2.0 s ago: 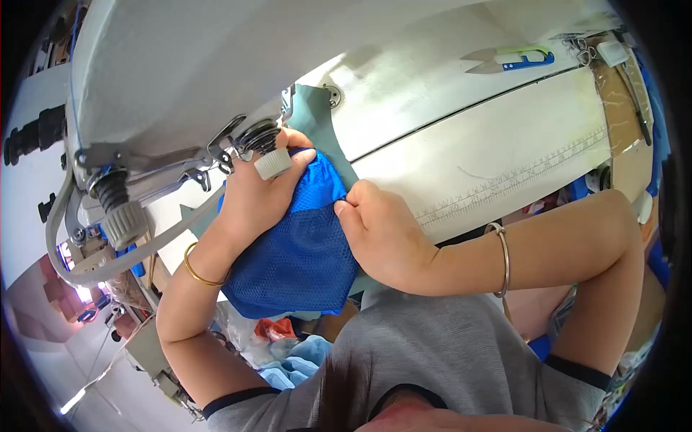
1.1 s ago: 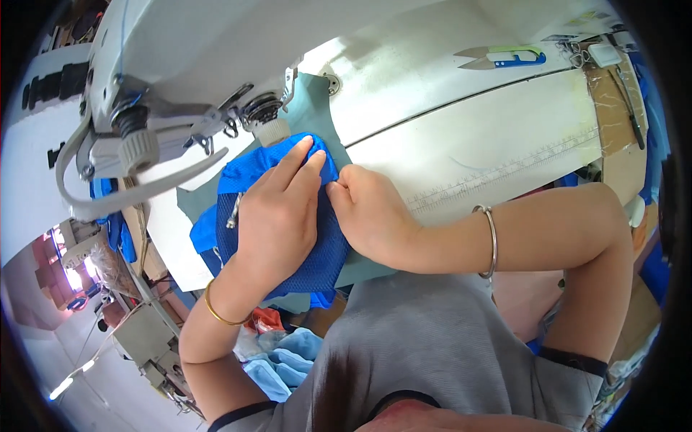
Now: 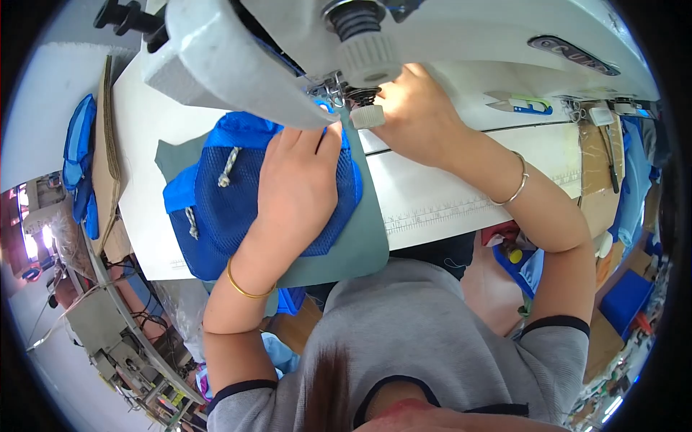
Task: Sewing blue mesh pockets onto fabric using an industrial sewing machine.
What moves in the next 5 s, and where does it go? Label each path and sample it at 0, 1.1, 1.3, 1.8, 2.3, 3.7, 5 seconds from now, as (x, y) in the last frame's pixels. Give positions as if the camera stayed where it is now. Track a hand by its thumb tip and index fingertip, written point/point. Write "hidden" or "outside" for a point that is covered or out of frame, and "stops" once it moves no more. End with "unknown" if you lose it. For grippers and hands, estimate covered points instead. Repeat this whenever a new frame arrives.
grey-green fabric panel with blue mesh pockets: (254, 197) (251, 184) (251, 183) (250, 181) (245, 182) (250, 178) (255, 182)
left hand: (328, 151)/(336, 128) (323, 132)/(326, 111) (326, 131)/(327, 108) (321, 129)/(323, 107) (325, 142)/(330, 111) (332, 144)/(331, 109) (311, 162)/(337, 130)
right hand: (360, 119)/(354, 94) (369, 99)/(378, 96) (373, 96)/(378, 92) (360, 111)/(379, 104) (344, 141)/(351, 155) (361, 156)/(353, 124) (336, 151)/(342, 181)

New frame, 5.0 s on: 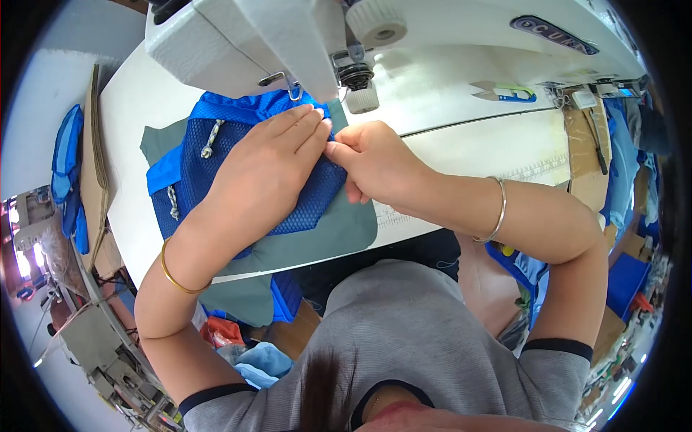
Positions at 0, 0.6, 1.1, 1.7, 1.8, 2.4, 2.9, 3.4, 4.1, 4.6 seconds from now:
grey-green fabric panel with blue mesh pockets: (247, 181) (237, 183) (235, 181) (228, 168) (228, 166) (243, 157) (249, 144) (254, 127) (240, 145) (256, 169)
left hand: (302, 159)/(327, 125) (314, 161)/(329, 126) (317, 156)/(334, 120) (309, 131)/(316, 99) (308, 131)/(317, 100) (298, 217)/(305, 194) (296, 163)/(307, 138) (274, 174)/(279, 152) (297, 180)/(283, 175) (320, 205)/(332, 189)
right hand: (326, 148)/(334, 177) (347, 186)/(348, 165) (357, 203)/(347, 167) (353, 171)/(343, 139) (352, 170)/(341, 140) (356, 166)/(335, 126) (349, 154)/(326, 114) (320, 164)/(300, 142) (324, 165)/(304, 151) (378, 214)/(368, 195)

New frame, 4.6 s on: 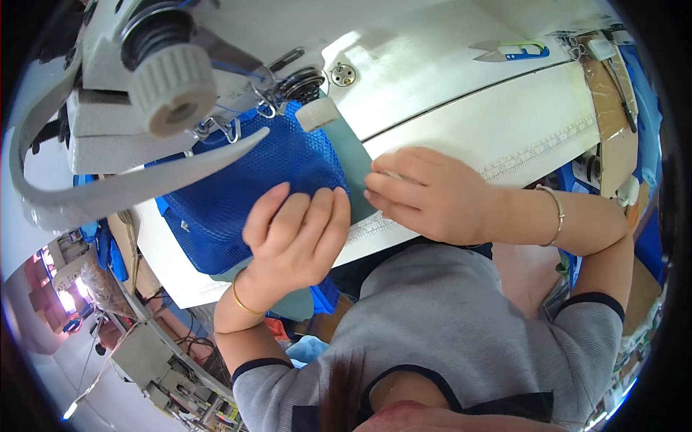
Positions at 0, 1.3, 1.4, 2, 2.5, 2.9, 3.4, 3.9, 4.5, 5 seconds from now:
grey-green fabric panel with blue mesh pockets: (254, 189) (254, 199) (251, 193) (240, 170) (224, 158) (214, 151) (190, 207) (204, 194) (209, 148) (208, 145)
left hand: (326, 213)/(334, 196) (337, 172)/(329, 146) (338, 172)/(329, 145) (326, 155)/(320, 122) (307, 133)/(298, 113) (316, 143)/(302, 131) (311, 159)/(309, 146) (314, 147)/(315, 136) (310, 147)/(306, 130) (304, 137)/(301, 122)
right hand: (391, 211)/(376, 194) (391, 202)/(362, 180) (393, 204)/(363, 180) (389, 185)/(352, 159) (372, 158)/(334, 136) (358, 133)/(328, 114) (367, 142)/(354, 128) (361, 145)/(351, 130) (358, 133)/(342, 118) (350, 136)/(349, 126)

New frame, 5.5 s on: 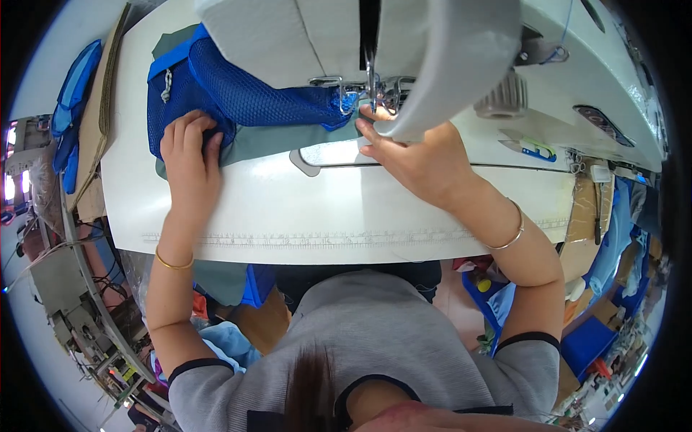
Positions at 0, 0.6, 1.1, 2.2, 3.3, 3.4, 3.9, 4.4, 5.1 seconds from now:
grey-green fabric panel with blue mesh pockets: (238, 99) (233, 103) (233, 105) (238, 84) (233, 81) (227, 78) (243, 136) (248, 165) (294, 212)
left hand: (216, 135)/(210, 122) (329, 129)/(340, 116) (331, 132)/(341, 119) (337, 121)/(341, 118) (339, 110)/(337, 109) (327, 101)/(323, 98) (296, 90)/(298, 66) (193, 215)/(181, 183) (309, 101)/(311, 92)
right hand: (370, 152)/(375, 145) (368, 152)/(374, 141) (368, 153)/(373, 140) (375, 143)/(366, 118) (370, 143)/(363, 111) (368, 142)/(365, 112) (378, 134)/(392, 118) (394, 134)/(396, 98) (354, 136)/(361, 140)

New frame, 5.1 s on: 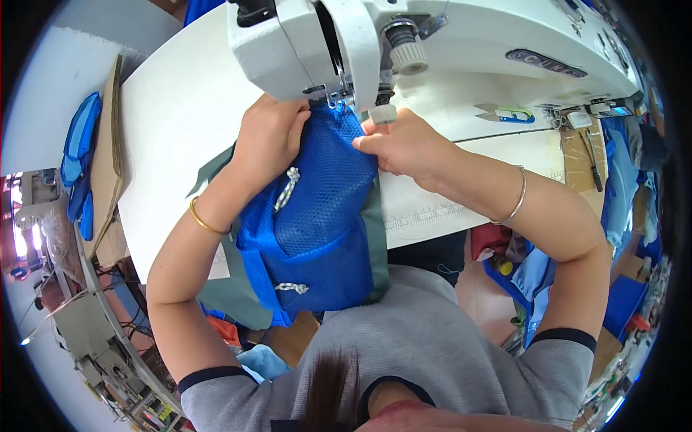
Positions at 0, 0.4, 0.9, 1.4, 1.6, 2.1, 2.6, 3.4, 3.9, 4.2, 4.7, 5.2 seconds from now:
grey-green fabric panel with blue mesh pockets: (308, 216) (305, 210) (307, 211) (309, 211) (308, 212) (301, 214) (300, 209) (294, 210) (308, 212) (307, 205) (298, 200) (305, 200)
left hand: (304, 117)/(304, 109) (325, 117)/(312, 105) (315, 128)/(333, 114) (333, 146)/(336, 120) (339, 155)/(339, 119) (338, 161)/(340, 117) (335, 165)/(338, 116) (325, 179)/(330, 126) (312, 154)/(328, 130) (312, 171)/(325, 153) (302, 182)/(311, 162) (315, 180)/(315, 162)
right hand: (348, 139)/(355, 141) (337, 132)/(342, 137) (332, 133)/(334, 146) (350, 177)/(356, 166) (361, 205)/(364, 161) (364, 209)/(367, 167) (365, 209)/(367, 166) (361, 239)/(355, 205) (368, 242)/(358, 213) (367, 244)/(358, 212) (367, 224)/(350, 196) (342, 175)/(325, 148)

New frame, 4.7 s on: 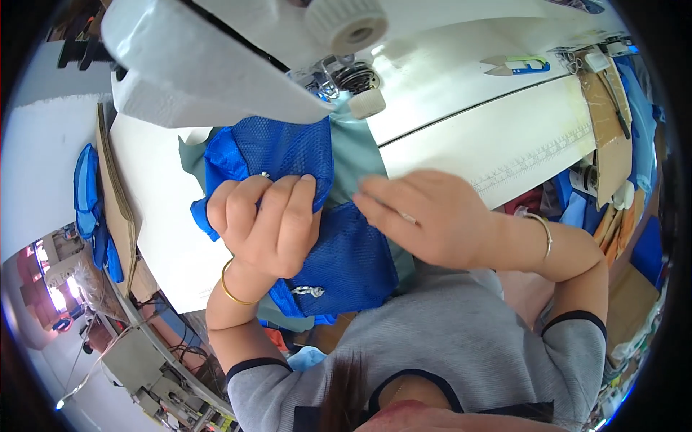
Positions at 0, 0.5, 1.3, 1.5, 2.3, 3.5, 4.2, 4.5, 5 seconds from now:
grey-green fabric panel with blue mesh pockets: (303, 216) (309, 216) (315, 208) (315, 209) (309, 209) (310, 209) (315, 207) (313, 208) (307, 214)
left hand: (304, 193)/(306, 173) (317, 189)/(310, 172) (336, 223)/(349, 197) (337, 223)/(350, 196) (343, 229)/(359, 197) (346, 223)/(355, 201) (345, 234)/(355, 203) (338, 230)/(358, 205) (332, 198)/(340, 186)
right hand: (386, 224)/(361, 198) (345, 177)/(318, 154) (392, 241)/(378, 214) (394, 240)/(378, 213) (386, 220)/(367, 184) (383, 241)/(373, 221) (386, 232)/(384, 203) (386, 232)/(383, 205) (392, 233)/(384, 204)

